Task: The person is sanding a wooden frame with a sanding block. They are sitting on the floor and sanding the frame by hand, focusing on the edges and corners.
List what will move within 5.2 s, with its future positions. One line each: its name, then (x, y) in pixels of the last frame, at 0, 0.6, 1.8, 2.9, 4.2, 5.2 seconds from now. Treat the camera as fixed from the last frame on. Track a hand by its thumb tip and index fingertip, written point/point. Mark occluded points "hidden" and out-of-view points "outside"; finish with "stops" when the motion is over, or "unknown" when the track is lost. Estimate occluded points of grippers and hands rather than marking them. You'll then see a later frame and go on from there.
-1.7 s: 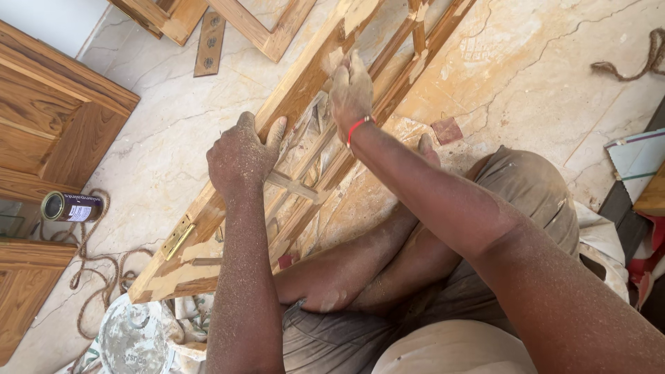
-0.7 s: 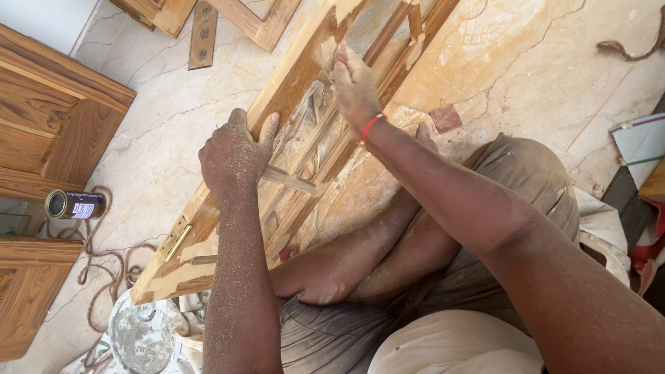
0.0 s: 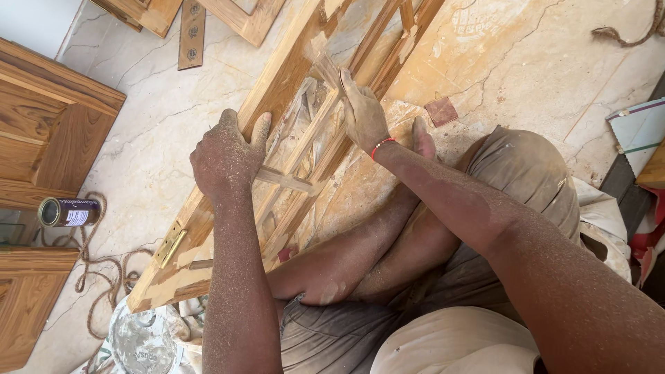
wooden window frame with brass hinges: (309, 135) (307, 140) (279, 155) (282, 145) (289, 148) (289, 149)
small folded piece of sandpaper: (341, 77) (340, 80) (370, 63) (362, 43) (362, 64) (369, 38)
left hand: (269, 120)/(240, 140) (267, 118)/(239, 140) (262, 127)/(230, 128) (259, 120)/(232, 128) (264, 125)/(234, 129) (267, 128)/(240, 134)
right hand: (348, 99)/(346, 68) (349, 109)/(347, 72) (369, 75)/(367, 58) (362, 49)/(365, 57) (358, 64)/(367, 72) (359, 39)/(378, 47)

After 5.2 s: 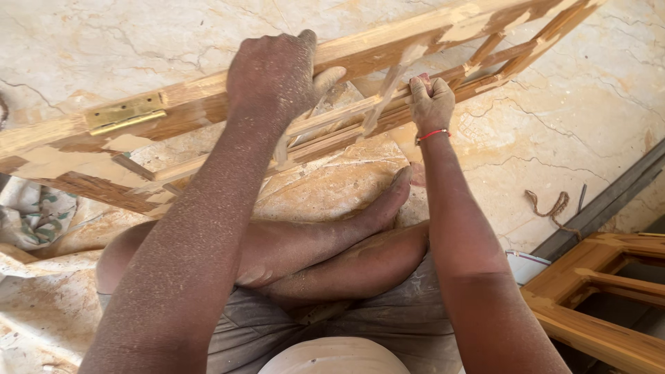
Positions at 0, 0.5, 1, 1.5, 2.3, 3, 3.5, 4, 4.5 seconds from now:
wooden window frame with brass hinges: (335, 115) (328, 113) (326, 110) (328, 113) (337, 106) (335, 98) (338, 97) (336, 99) (337, 105)
small folded piece of sandpaper: (422, 80) (413, 79) (410, 77) (400, 94) (416, 93) (449, 81) (450, 80) (455, 74) (420, 92)
right hand: (415, 74)/(422, 92) (397, 81)/(401, 94) (398, 83)/(400, 94) (401, 85)/(407, 99) (416, 85)/(418, 92) (456, 70)/(453, 82) (449, 79)/(444, 87) (445, 71)/(442, 81) (416, 82)/(415, 94)

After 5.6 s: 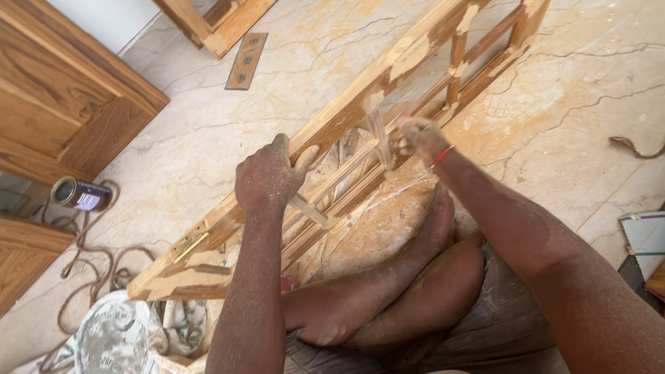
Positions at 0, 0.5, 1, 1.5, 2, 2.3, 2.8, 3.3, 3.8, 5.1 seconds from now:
wooden window frame with brass hinges: (348, 166) (347, 168) (334, 179) (327, 177) (327, 176) (326, 179) (322, 177) (328, 183) (328, 186) (348, 158)
small folded piece of sandpaper: (403, 123) (395, 132) (413, 122) (459, 86) (439, 103) (451, 91) (451, 88) (457, 100) (441, 109) (428, 82)
left hand: (319, 151)/(288, 162) (314, 160)/(284, 168) (314, 157)/(285, 161) (315, 153)/(287, 151) (314, 158)/(286, 157) (310, 158)/(284, 152) (309, 163)/(283, 153) (309, 163)/(283, 160) (317, 161)/(288, 158) (310, 154)/(275, 161)
right hand: (403, 122)/(402, 130) (395, 136)/(394, 141) (414, 119)/(413, 123) (460, 86)/(455, 93) (447, 97)/(444, 112) (451, 92)/(448, 106) (454, 91)/(455, 103) (455, 91)/(453, 103) (445, 99)/(435, 104) (433, 81)/(421, 88)

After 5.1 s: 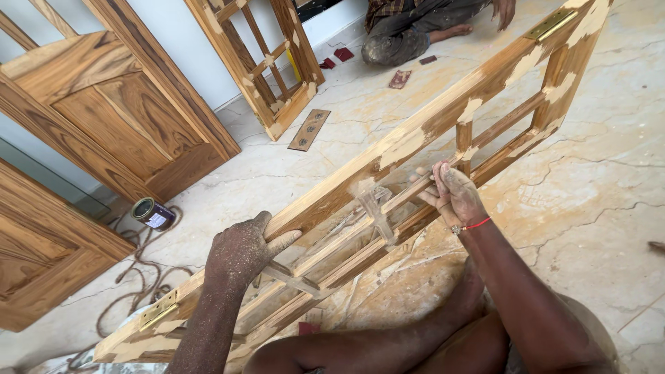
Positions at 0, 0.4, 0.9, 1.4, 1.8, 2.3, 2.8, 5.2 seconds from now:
wooden window frame with brass hinges: (343, 241) (338, 239) (322, 265) (310, 277) (285, 307) (297, 294) (306, 289) hidden
small folded piece of sandpaper: (441, 168) (438, 167) (401, 202) (392, 213) (367, 229) (406, 225) (390, 223) (384, 210)
left hand: (302, 236)/(272, 235) (300, 240)/(273, 231) (275, 267)/(246, 264) (283, 268)/(252, 262) (348, 237)/(316, 181) (337, 231)/(304, 208) (331, 226)/(305, 208) unknown
right hand: (446, 169)/(434, 173) (445, 166)/(433, 174) (409, 207)/(400, 203) (396, 212)/(389, 212) (372, 230)/(363, 228) (404, 229)/(408, 238) (386, 223)/(399, 227) (386, 212)/(398, 218)

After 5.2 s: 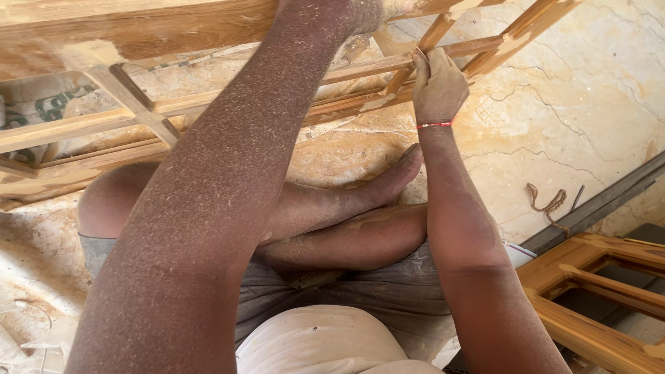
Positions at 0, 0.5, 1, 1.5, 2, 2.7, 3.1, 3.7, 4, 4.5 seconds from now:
wooden window frame with brass hinges: hidden hidden (328, 64) (295, 80) (296, 73) (306, 85) (307, 60) (300, 80) (295, 83) (284, 84)
small folded piece of sandpaper: (420, 53) (428, 46) (424, 39) (420, 52) (431, 33) (444, 34) outside (450, 18) (440, 27) (449, 20)
right hand: (421, 56)/(430, 69) (425, 49)/(429, 58) (417, 50)/(426, 66) (418, 37)/(433, 52) (424, 48)/(431, 59) (444, 28)/(439, 47) (443, 22)/(438, 37) (444, 15)/(447, 31) (442, 17)/(442, 38) (440, 18)/(457, 25)

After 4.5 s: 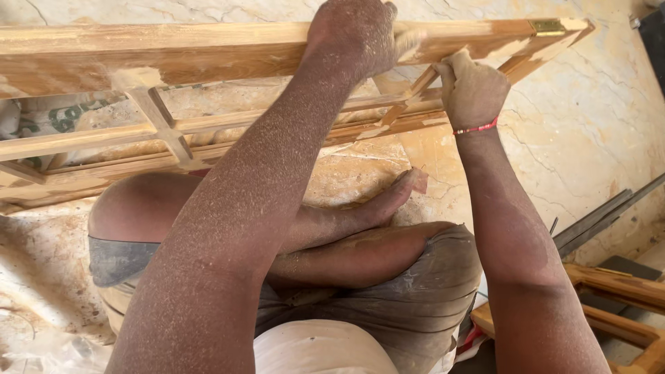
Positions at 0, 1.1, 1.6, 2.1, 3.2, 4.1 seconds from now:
wooden window frame with brass hinges: (296, 111) (290, 114) (291, 114) (294, 113) (324, 110) (328, 100)
small folded piece of sandpaper: (443, 62) hidden hidden hidden (419, 102) (438, 73)
left hand: (417, 41)/(376, 30) outside/(379, 13) outside/(387, 5) outside outside/(399, 28) (430, 21)/(394, 48)
right hand: (435, 60)/(450, 66) (377, 69)/(400, 68) (366, 73)/(391, 82) (347, 74)/(370, 80) (416, 102)/(418, 109) (424, 84)/(433, 101)

